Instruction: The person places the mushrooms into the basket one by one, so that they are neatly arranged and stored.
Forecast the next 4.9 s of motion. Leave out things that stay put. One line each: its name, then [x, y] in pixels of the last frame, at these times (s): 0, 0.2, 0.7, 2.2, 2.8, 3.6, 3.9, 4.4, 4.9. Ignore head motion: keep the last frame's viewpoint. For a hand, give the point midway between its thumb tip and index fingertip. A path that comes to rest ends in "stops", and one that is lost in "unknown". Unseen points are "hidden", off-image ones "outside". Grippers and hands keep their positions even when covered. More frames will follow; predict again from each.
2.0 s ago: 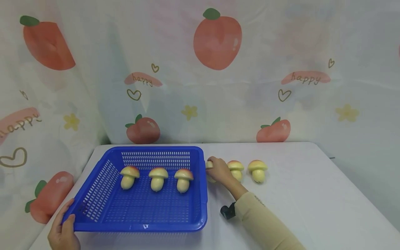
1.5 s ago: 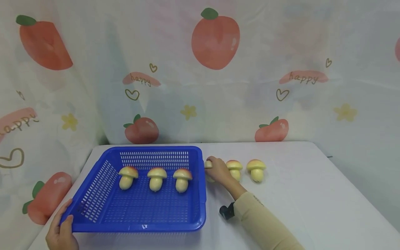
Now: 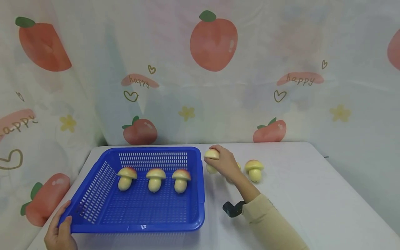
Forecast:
yellow toy mushroom with red-tipped cap: [212, 160] [212, 158] [210, 155] [188, 151] [177, 154] [155, 162] [149, 168] [144, 171] [141, 176]
right hand: [214, 154] [214, 151] [211, 148] [190, 144] [178, 148] [157, 157] [151, 162] [145, 167] [141, 171]

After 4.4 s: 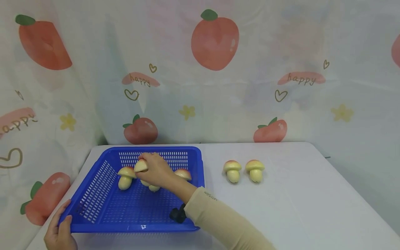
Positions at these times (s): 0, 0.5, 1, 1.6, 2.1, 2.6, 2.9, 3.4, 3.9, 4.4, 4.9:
yellow toy mushroom with red-tipped cap: [144, 171] [141, 176] [140, 179] [135, 184] [130, 189] [126, 194] [126, 195] [123, 197] [123, 197] [121, 198] [120, 200]
right hand: [146, 167] [142, 171] [140, 175] [135, 179] [130, 184] [126, 190] [127, 191] [124, 191] [125, 191] [124, 192] [124, 195]

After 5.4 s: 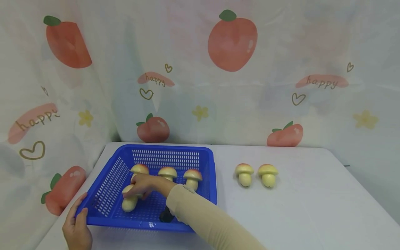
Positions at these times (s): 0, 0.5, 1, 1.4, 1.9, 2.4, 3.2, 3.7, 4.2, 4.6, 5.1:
right hand: [136, 192] [135, 191] [135, 191] [137, 184] [147, 172] [162, 162] [190, 156] [206, 156] [222, 157] [235, 156] [247, 161]

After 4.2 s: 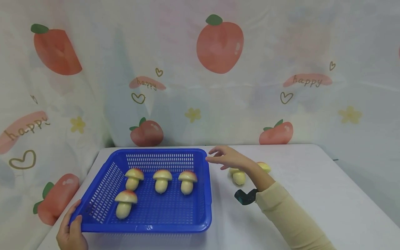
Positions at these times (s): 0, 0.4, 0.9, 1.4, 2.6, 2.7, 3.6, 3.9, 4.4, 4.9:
yellow toy mushroom with red-tipped cap: [238, 174] [238, 174] [238, 174] [238, 174] [238, 173] [238, 173] [234, 171] [232, 170] [229, 169] [219, 170]
right hand: [215, 156] [228, 155] [240, 160] [241, 166] [238, 169] [238, 169] [233, 165] [231, 163] [228, 162] [219, 163]

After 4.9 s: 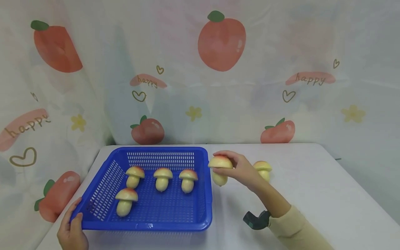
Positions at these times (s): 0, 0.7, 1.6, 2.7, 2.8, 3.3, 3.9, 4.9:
yellow toy mushroom with red-tipped cap: [221, 169] [194, 182] [173, 188] [159, 194] [158, 195] [158, 202] [159, 205] [157, 209]
right hand: [220, 162] [195, 174] [172, 181] [160, 187] [159, 188] [161, 196] [163, 197] [162, 203]

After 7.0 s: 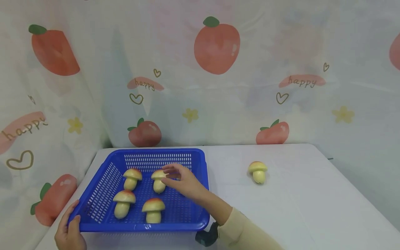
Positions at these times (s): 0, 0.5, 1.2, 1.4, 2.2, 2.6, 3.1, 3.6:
right hand: [170, 174] [191, 166] [212, 161] [217, 161] [237, 159] [247, 158] [259, 157] [267, 157]

